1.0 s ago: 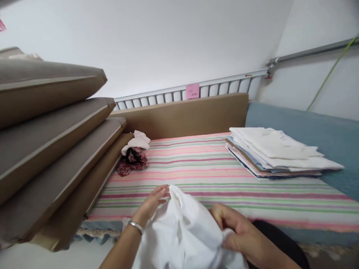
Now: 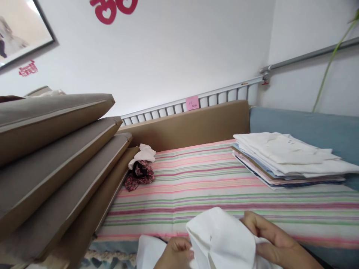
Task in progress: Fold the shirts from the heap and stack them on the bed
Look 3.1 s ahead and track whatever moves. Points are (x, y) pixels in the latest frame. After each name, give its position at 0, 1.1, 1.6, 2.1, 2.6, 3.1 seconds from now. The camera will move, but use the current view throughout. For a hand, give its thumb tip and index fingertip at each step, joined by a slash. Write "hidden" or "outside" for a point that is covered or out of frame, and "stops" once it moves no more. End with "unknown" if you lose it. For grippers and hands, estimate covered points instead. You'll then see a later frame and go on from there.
white collared shirt: (216, 243) (167, 222) (162, 156) (185, 198) (169, 124) (188, 190)
left hand: (193, 249)/(192, 252) (122, 149)/(120, 149) unknown
right hand: (253, 241)/(257, 240) (225, 174)/(232, 185) (268, 71)/(271, 91) (218, 144)/(226, 150) (212, 85)/(213, 91) (229, 200)/(225, 199)

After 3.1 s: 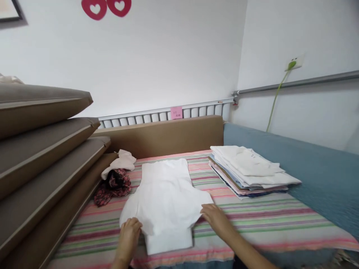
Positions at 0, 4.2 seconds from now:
left hand: (137, 226)/(142, 224) (180, 216)/(181, 205)

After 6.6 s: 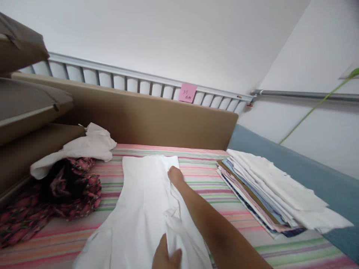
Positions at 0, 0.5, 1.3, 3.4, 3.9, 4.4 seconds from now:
white collared shirt: (146, 217) (146, 229) (145, 263) (146, 238) (145, 237) (155, 216)
right hand: (170, 170)/(169, 170) outside/(221, 257) (206, 260)/(198, 233) (163, 208)/(161, 195) (140, 188)/(141, 182) (122, 184)/(124, 178)

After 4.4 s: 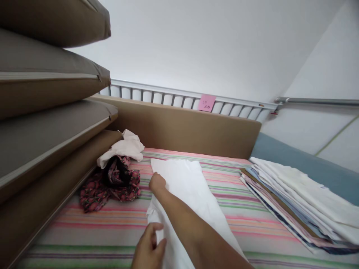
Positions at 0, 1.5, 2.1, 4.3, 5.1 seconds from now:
white collared shirt: (188, 209) (191, 214) (194, 216) outside (243, 259)
right hand: (155, 181)/(155, 176) (176, 174)/(176, 172) (186, 174)/(185, 172) outside (265, 241)/(268, 247)

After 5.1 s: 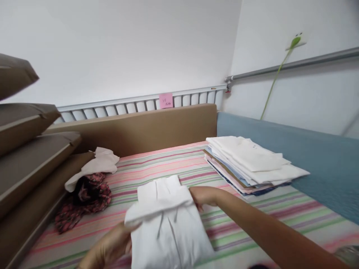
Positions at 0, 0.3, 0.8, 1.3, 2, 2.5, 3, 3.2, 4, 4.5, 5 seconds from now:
white collared shirt: (167, 224) (165, 215) (165, 218) (167, 216) (168, 221) (167, 219) (163, 212) (163, 213) (162, 212) (168, 215) (185, 234)
right hand: (186, 206)/(187, 210) (173, 188)/(176, 192) (178, 180)/(177, 187) (172, 177)/(170, 180) (179, 178)/(176, 175) (180, 179)/(179, 180) (188, 198)/(185, 198) (176, 203)/(171, 192) (170, 217)/(168, 206) (187, 245)/(183, 244) (202, 238)/(201, 232)

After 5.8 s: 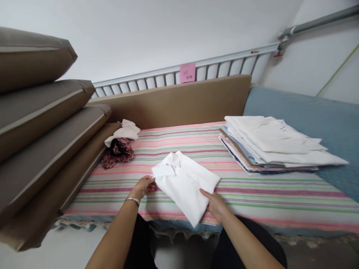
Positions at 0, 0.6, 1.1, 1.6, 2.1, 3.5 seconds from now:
white collared shirt: (186, 185) (185, 185) (183, 185) (185, 186) (182, 183) (221, 148)
left hand: (155, 177)/(155, 179) (148, 171)/(147, 168) (179, 153)/(176, 152) (177, 152)/(176, 151) (168, 160)/(163, 162) (201, 124)/(197, 125)
right hand: (199, 189)/(198, 185) (201, 185)/(199, 185) (203, 182)/(200, 184) (203, 182)/(199, 183) (200, 187)/(200, 186) (258, 162)/(255, 145)

